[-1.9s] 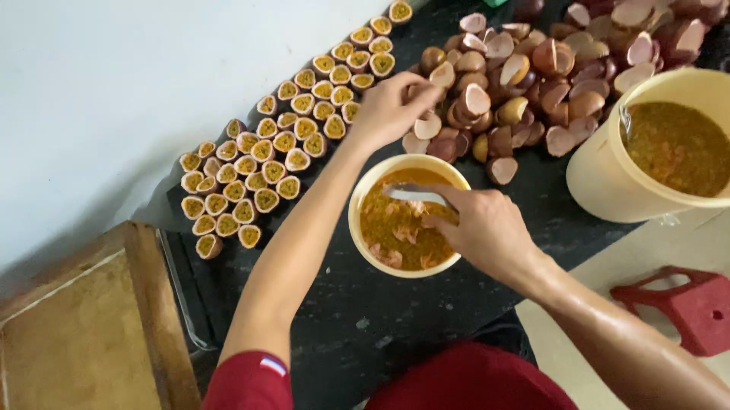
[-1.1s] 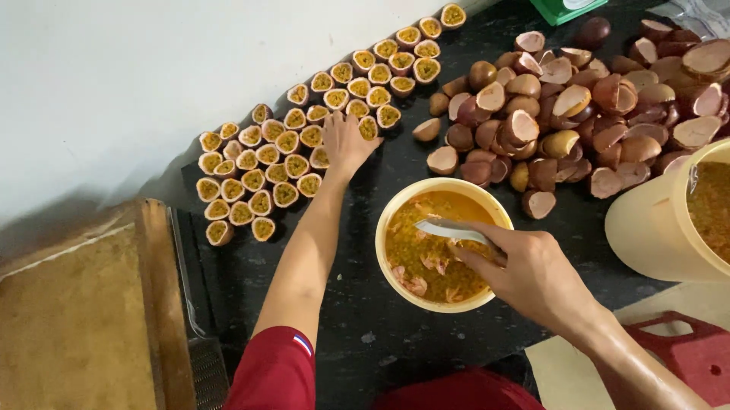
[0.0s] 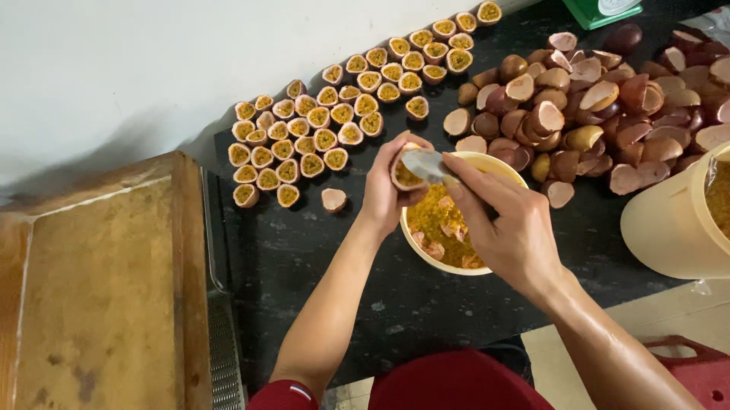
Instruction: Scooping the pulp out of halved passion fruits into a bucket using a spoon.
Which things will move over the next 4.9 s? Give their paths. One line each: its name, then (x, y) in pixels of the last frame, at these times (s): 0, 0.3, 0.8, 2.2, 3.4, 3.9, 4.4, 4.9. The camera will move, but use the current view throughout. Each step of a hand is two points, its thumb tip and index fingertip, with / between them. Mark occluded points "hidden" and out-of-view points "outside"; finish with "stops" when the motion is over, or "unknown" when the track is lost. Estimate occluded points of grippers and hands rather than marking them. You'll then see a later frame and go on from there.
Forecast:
metal spoon: (429, 167) (438, 170) (450, 192) (499, 176) (490, 202) (478, 171) (477, 174) (475, 178)
halved passion fruit: (407, 170) (420, 175) (452, 171) (492, 181) (558, 72) hidden hidden hidden
halved passion fruit: (335, 158) (335, 158) (335, 158) (335, 158) (335, 158) (348, 147) (354, 149) (363, 151)
left hand: (396, 133)/(422, 158) (411, 140)/(432, 163) (443, 150)/(443, 185) (462, 155)/(464, 175) (557, 86)/(537, 61) (362, 151)/(329, 137) (371, 175)/(359, 138) (332, 133)/(372, 141)
right hand: (455, 188)/(453, 156) (464, 189)/(458, 158) (468, 205)/(451, 174) (500, 204)/(497, 183) (497, 222)/(501, 208) (486, 193)/(498, 188) (348, 188)/(347, 169) (499, 197)/(493, 182)

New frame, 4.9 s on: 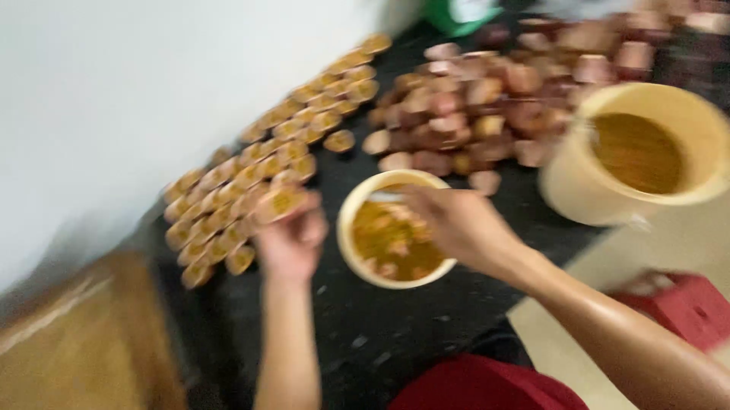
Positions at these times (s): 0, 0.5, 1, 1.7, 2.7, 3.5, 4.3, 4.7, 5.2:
metal spoon: (388, 197) (361, 200) (363, 214) (369, 211) (390, 190) (411, 205) (405, 193) (381, 190) (334, 207)
halved passion fruit: (281, 204) (340, 212) (353, 210) (358, 204) (368, 205) (428, 107) stops
halved passion fruit: (339, 141) (339, 141) (339, 141) (339, 141) (339, 141) (339, 141) (332, 137) (284, 178) (319, 211)
left hand: (250, 194)/(291, 190) (338, 173)/(363, 178) (353, 178)/(376, 200) (353, 180)/(357, 209) (351, 188)/(370, 187) (452, 61)/(434, 50) (348, 148)/(331, 134) (270, 167)/(314, 155) (311, 175)/(335, 186)
right hand: (412, 208)/(406, 195) (386, 216)/(379, 186) (384, 220)/(371, 194) (391, 223)/(375, 199) (387, 215)/(384, 227) (417, 225)/(417, 209) (410, 211)/(414, 191) (407, 199)/(405, 187) (358, 221)/(351, 192)

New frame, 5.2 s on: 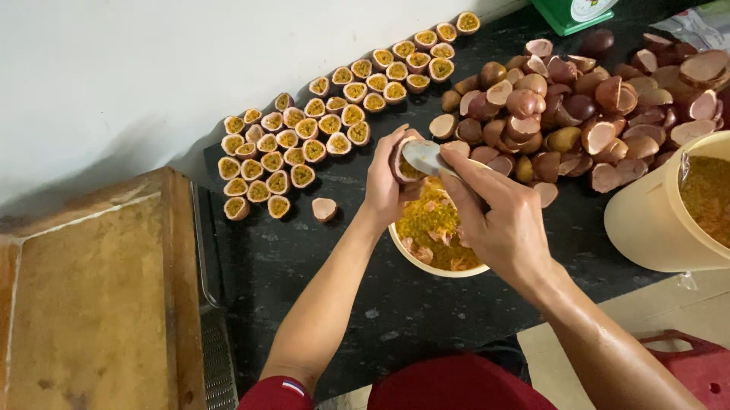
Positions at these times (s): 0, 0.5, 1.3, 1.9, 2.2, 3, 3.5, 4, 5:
metal spoon: (428, 159) (438, 191) (447, 185) (458, 191) (466, 201) (485, 183) (463, 165) (479, 196) (467, 189)
halved passion fruit: (408, 161) (432, 180) (444, 172) (458, 176) (451, 176) (450, 174) (452, 165) (541, 97) hidden
left hand: (395, 129)/(415, 146) (438, 150)/(434, 186) (444, 152)/(432, 178) (447, 160)/(449, 172) (436, 153)/(444, 163) (436, 170)/(442, 154) (457, 195)/(444, 148) (535, 114)/(545, 74) (283, 206)/(258, 209)
right hand: (448, 178)/(450, 148) (458, 196)/(443, 171) (462, 197)/(454, 175) (477, 202)/(467, 184) (494, 213)/(482, 197) (487, 201)/(472, 189) (455, 195)/(443, 206) (484, 214)/(483, 197) (473, 211)/(495, 197)

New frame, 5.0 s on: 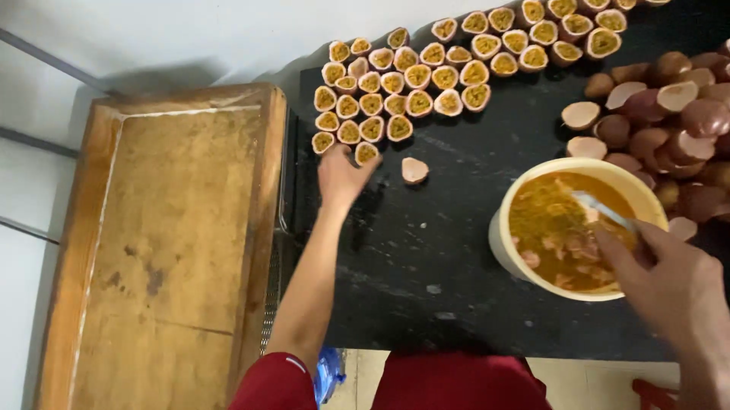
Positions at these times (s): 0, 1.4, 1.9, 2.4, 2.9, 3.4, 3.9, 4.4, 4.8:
metal spoon: (605, 212) (596, 196) (604, 206) (586, 224) (585, 216) (586, 237) (640, 203) (592, 218) (601, 223)
halved passion fruit: (366, 154) (579, 197) (603, 204) (603, 202) (640, 212) (663, 222) (703, 235) (658, 175) outside
left hand: (373, 158)/(347, 152) (554, 140)/(567, 176) (586, 154)/(572, 194) (574, 161)/(536, 187) (596, 165)/(556, 191) (607, 167)/(576, 184) (621, 175)/(603, 188) (565, 109)/(564, 143) outside/(717, 100)
right hand: (604, 240)/(635, 233) (605, 232)/(629, 193) (621, 235)/(626, 195) (609, 248)/(600, 212) (608, 242)/(597, 217) (611, 260)/(605, 235) (611, 231)/(581, 239) (585, 250)/(594, 225) (598, 255)/(616, 228)

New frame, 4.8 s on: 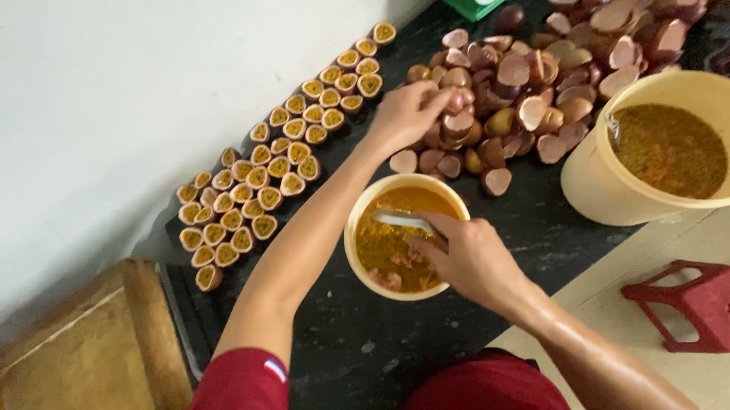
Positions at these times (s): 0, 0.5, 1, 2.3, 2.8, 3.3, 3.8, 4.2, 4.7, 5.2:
metal spoon: (404, 221) (415, 217) (412, 215) (359, 207) (372, 226) (390, 234) (397, 222) (398, 223) (427, 213) (405, 211)
halved passion fruit: (308, 169) (308, 169) (303, 167) (332, 224) (363, 235) (375, 231) (378, 217) (384, 222) (376, 230) (324, 183)
left hand: (449, 95)/(438, 87) (332, 108)/(325, 114) (330, 179)/(296, 162) (330, 174)/(360, 181) (373, 186)/(383, 214) (375, 199)/(373, 223) (385, 196)/(381, 206) (374, 197)/(379, 210) (358, 197)/(368, 199) (313, 162)/(320, 154)
right hand: (416, 245)/(418, 217) (421, 242)/(439, 232) (411, 240)/(431, 221) (387, 225)/(380, 195) (399, 239)/(381, 217) (410, 250)/(378, 232) (413, 227)/(405, 222) (425, 234)/(414, 210) (424, 233)/(419, 214) (406, 239)/(411, 226)

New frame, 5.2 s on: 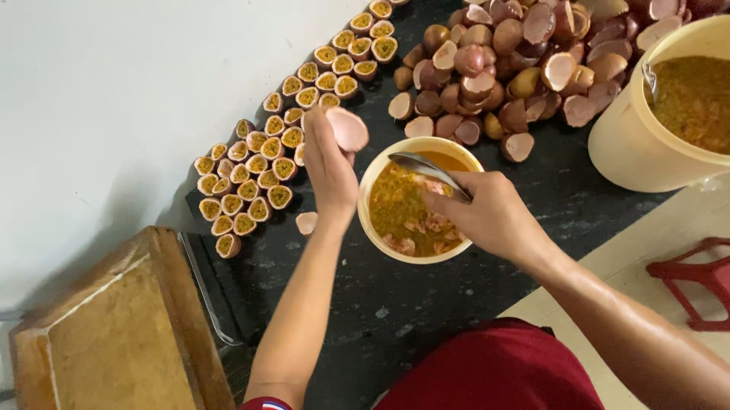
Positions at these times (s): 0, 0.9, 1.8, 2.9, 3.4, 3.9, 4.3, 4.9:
metal spoon: (428, 170) (434, 177) (377, 163) (385, 170) (404, 187) (414, 193) (411, 188) (419, 156)
halved passion fruit with thick white rim: (301, 156) (307, 151) (335, 158) (369, 173) (380, 170) (387, 166) (392, 169) (392, 179)
left hand: (333, 116)/(340, 110) (326, 157)/(294, 151) (322, 124)/(368, 147) (370, 141)/(381, 176) (370, 142)/(384, 162) (375, 140)/(388, 154) (374, 142)/(394, 153) (365, 170)/(388, 151)
right hand: (428, 199)/(433, 187) (433, 201)/(447, 194) (408, 181)/(401, 149) (422, 190)/(392, 156) (437, 197)/(429, 183) (441, 204)/(430, 179) (443, 201)/(433, 178) (412, 192)/(420, 198)

